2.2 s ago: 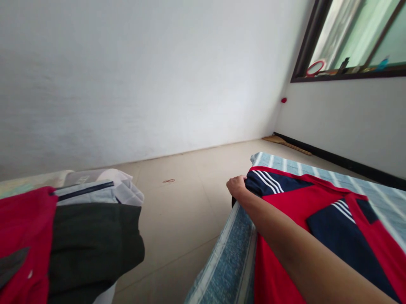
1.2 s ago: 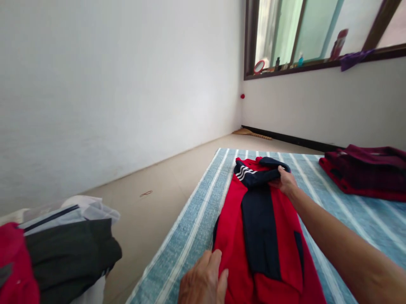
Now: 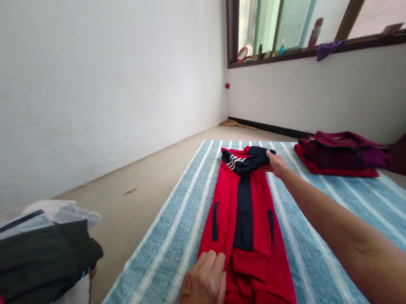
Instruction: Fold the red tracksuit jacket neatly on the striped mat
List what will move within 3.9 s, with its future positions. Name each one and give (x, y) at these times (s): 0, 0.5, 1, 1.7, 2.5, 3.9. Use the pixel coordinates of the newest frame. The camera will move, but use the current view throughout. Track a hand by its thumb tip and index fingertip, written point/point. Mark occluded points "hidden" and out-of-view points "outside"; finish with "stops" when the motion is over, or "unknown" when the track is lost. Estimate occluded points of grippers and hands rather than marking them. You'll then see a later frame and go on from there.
red and navy tracksuit jacket: (244, 215) (246, 216) (247, 222) (250, 226) (249, 224) (247, 223)
left hand: (215, 272)/(225, 268) (222, 280)/(229, 274) outside/(199, 279) (205, 283)/(200, 266) (202, 287)/(200, 265) (205, 294)/(210, 272)
right hand: (267, 151)/(265, 154) (268, 158)/(266, 164) (239, 219)/(235, 218) (226, 260)/(215, 264) (231, 251)/(229, 256) (209, 299)/(198, 274)

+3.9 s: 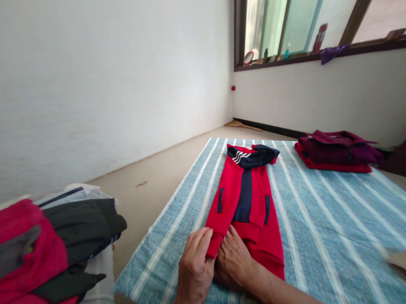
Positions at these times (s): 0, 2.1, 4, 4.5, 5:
left hand: (210, 245)/(214, 231) (216, 266)/(221, 247) unknown
right hand: (212, 257)/(204, 238) (237, 184)/(240, 192) (214, 216)/(220, 195) (214, 216)/(221, 196) (224, 206)/(224, 201)

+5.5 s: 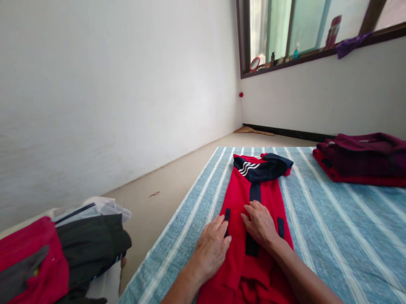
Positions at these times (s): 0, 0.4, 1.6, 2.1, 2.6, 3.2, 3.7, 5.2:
left hand: (227, 239)/(229, 224) (239, 232)/(233, 215) (243, 232)/(236, 216) (243, 235)/(236, 217) (243, 249)/(235, 227) (245, 259)/(235, 236) (235, 196)/(236, 193) (230, 204)/(226, 207)
right hand: (244, 214)/(244, 214) (247, 211)/(243, 209) (252, 212)/(244, 212) (240, 215)/(236, 213) stops

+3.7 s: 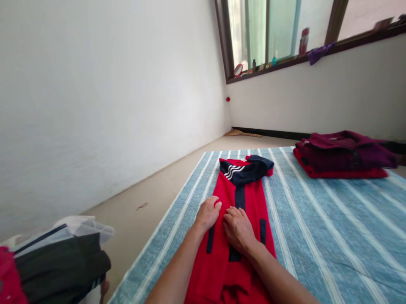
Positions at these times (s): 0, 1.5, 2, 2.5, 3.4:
left hand: (219, 203)/(221, 200) (215, 212)/(211, 216) (214, 216)/(208, 221) unknown

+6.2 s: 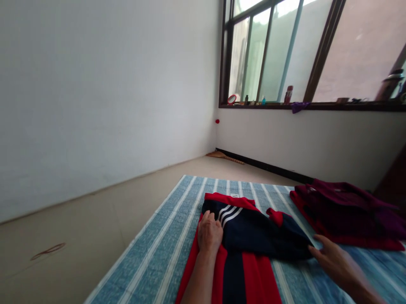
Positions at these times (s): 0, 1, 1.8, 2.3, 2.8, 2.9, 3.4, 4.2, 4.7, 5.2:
red and navy tracksuit jacket: hidden (237, 265) (236, 265) (233, 261) (235, 265) (236, 266) (236, 267) (233, 249) stops
left hand: (215, 221)/(214, 214) (202, 228)/(203, 231) (217, 224)/(214, 214) (216, 223)/(215, 213) (218, 224)/(214, 214) (218, 225)/(215, 214) (218, 225)/(215, 215) (216, 221)/(213, 213) (213, 220)/(211, 212) (214, 219)/(212, 213)

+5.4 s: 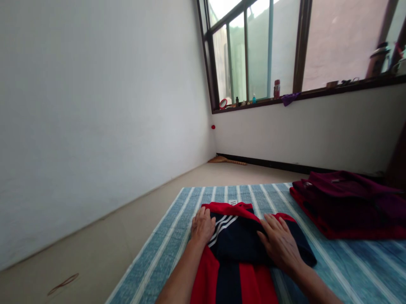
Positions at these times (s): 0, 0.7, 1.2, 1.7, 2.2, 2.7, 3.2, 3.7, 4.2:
left hand: (213, 218)/(209, 212) (217, 216)/(211, 208) (216, 217)/(210, 209) (217, 219)/(211, 212) (217, 219)/(212, 213) (210, 208)/(206, 211) stops
right hand: (260, 231)/(258, 219) (238, 221)/(241, 208) (239, 221)/(241, 209) (239, 223)/(241, 211) (239, 223)/(242, 211) (239, 221)/(241, 209) (239, 221)/(241, 209) (239, 219)/(241, 210) (253, 204)/(252, 199)

